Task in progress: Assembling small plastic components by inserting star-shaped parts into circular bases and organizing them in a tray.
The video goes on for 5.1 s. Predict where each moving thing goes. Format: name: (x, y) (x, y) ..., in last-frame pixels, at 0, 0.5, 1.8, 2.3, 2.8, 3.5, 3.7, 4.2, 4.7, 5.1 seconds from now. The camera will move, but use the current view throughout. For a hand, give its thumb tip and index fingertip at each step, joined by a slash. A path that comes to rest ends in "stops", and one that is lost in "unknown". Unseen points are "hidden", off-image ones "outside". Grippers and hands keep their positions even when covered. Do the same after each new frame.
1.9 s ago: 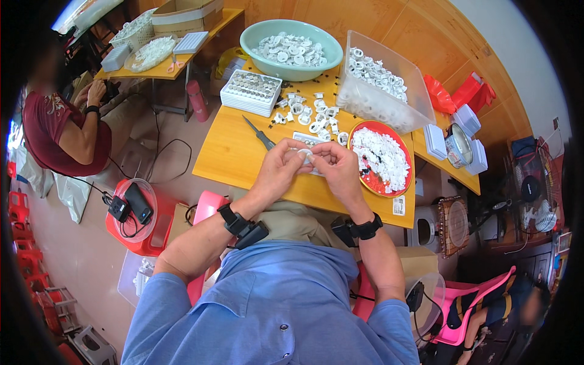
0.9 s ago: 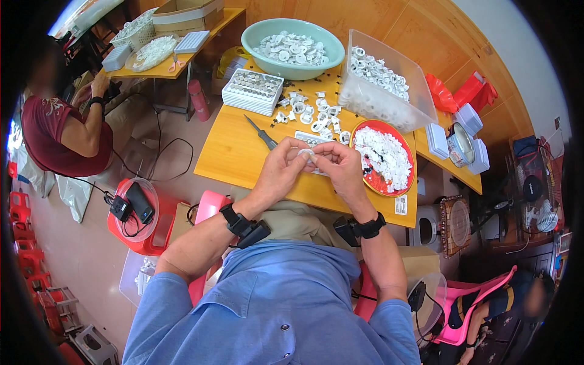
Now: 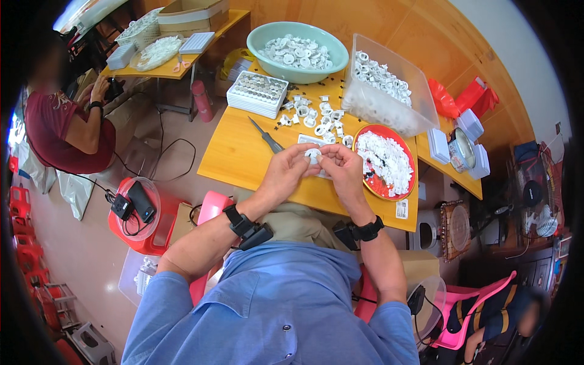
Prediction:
white round plastic base: hidden hidden hidden hidden (313, 126) (311, 153) (316, 152) (280, 129) (294, 136) (305, 144)
left hand: (310, 158)/(317, 148) (311, 156)/(317, 145) (310, 163)/(308, 152) (293, 140)/(291, 133) (297, 139)/(297, 129) (304, 148)/(310, 146) (306, 150)/(316, 145) (268, 128)/(276, 121) (282, 133)/(292, 127) (293, 140)/(305, 137)
right hand: (321, 157)/(319, 153) (320, 160)/(323, 154) (327, 156)/(325, 155) (320, 116)/(316, 108) (318, 129)/(315, 122) (319, 152)/(319, 150) (324, 148)/(322, 150) (320, 157)/(312, 150) (319, 158)/(315, 156) (327, 152)/(329, 151)

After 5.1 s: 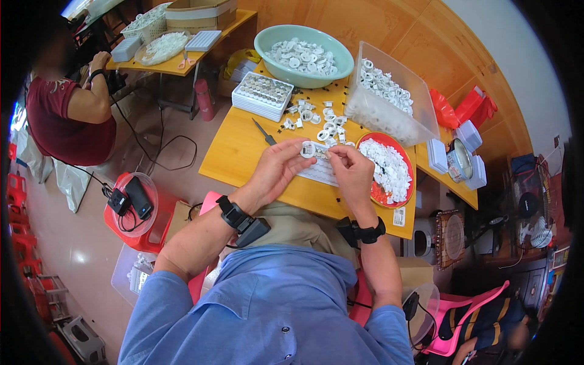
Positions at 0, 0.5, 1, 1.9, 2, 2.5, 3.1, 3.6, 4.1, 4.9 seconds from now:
white round plastic base: (308, 149) (314, 158) (307, 149) (299, 144) (301, 146) (313, 156) (313, 159) (312, 163) (313, 163) (304, 158)
silver button cell battery: (327, 151) (316, 159) (306, 149) (298, 144) (300, 146) hidden hidden hidden hidden hidden
left hand: (296, 144)/(308, 141) (306, 153)/(317, 151) (299, 146)/(309, 143) (288, 139)/(298, 136) (291, 141)/(301, 138) (304, 150)/(314, 147) (307, 154)/(316, 152) (306, 156)/(315, 155) (309, 159)/(315, 155) (307, 158)/(308, 153)
right hand: (329, 158)/(331, 156) (322, 161)/(324, 157) (321, 160)/(320, 154) (316, 165)/(314, 162) (319, 163)/(318, 161) (324, 160)/(324, 155) (323, 161)/(323, 159) (317, 161)/(320, 157) (318, 162)/(319, 157) (368, 176)/(368, 172)

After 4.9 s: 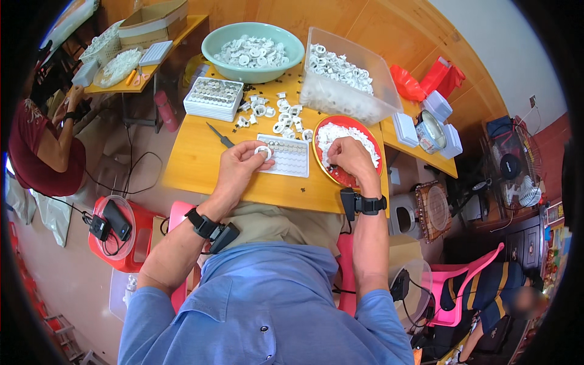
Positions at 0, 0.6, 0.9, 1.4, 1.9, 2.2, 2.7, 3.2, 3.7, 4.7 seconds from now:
white round plastic base: (263, 153) (268, 153) (275, 153) (276, 154) (274, 153) (274, 154) (270, 158) (275, 153) stops
small white plastic insert: hidden (332, 148) (312, 139) (278, 151) (275, 152) (274, 154) (274, 153) (275, 152) (273, 150) hidden
left hand: (265, 153)/(266, 148) (263, 151)/(269, 146) (265, 150)/(276, 145) (268, 150)/(279, 146) (270, 153)/(276, 145) (271, 154)/(275, 146) (270, 155)/(272, 152) (272, 157)/(278, 144) stops
right hand: (333, 160)/(333, 156) (336, 150)/(335, 147) (319, 140)/(318, 137) (285, 153)/(283, 149) (281, 156)/(281, 146) (282, 154)/(280, 150) (278, 156)/(277, 152) (281, 153)/(281, 149) (280, 154)/(281, 149) (277, 158)/(280, 149)

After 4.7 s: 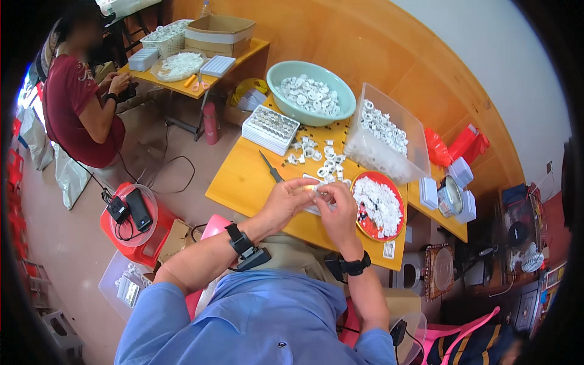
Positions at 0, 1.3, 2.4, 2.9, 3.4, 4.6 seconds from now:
white round plastic base: hidden (311, 151) (314, 184) (317, 191) (289, 164) (305, 177)
left hand: (312, 193)/(318, 184) (278, 165)/(282, 161) (304, 179)/(311, 176) (309, 187)/(312, 185) (282, 163)/(288, 155) (296, 174)/(306, 168)
right hand: (318, 199)/(324, 192) (316, 156)/(311, 149) (319, 177)/(318, 176) (321, 185)/(317, 178) (319, 189)/(312, 183) (323, 189)/(323, 186)

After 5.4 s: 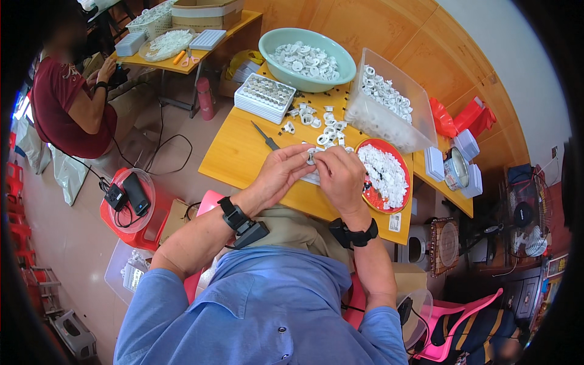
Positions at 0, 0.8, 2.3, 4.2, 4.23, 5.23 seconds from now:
white round plastic base: (311, 157) (293, 138) (311, 156) (315, 165) (315, 165) (291, 159)
silver button cell battery: (312, 158) (293, 138) hidden hidden hidden hidden
left hand: (304, 153)/(314, 148) (286, 137)/(295, 131) (301, 150)/(313, 147) (310, 159)/(320, 157) (311, 160)/(321, 157) (294, 159)/(298, 155)
right hand: (321, 159)/(320, 157) (328, 155)/(324, 149) (322, 159)/(324, 155) (320, 161)/(321, 160) (320, 161)/(321, 161) outside

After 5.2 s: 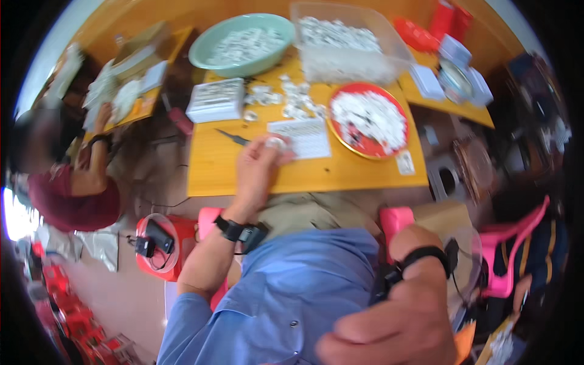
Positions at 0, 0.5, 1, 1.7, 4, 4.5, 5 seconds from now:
white round plastic base: (276, 145) (272, 137) (295, 140) (296, 142) (294, 143) hidden hidden
small white plastic insert: hidden hidden hidden (353, 107) (359, 123) (362, 134) (365, 127)
left hand: (278, 144)/(282, 138) (274, 136)/(275, 130) (287, 139)/(296, 132) stops
right hand: outside (369, 107)/(367, 104) (362, 125)/(358, 120) (362, 112)/(357, 111) (364, 128)/(359, 120) (367, 140)/(362, 131) (370, 131)/(371, 126)

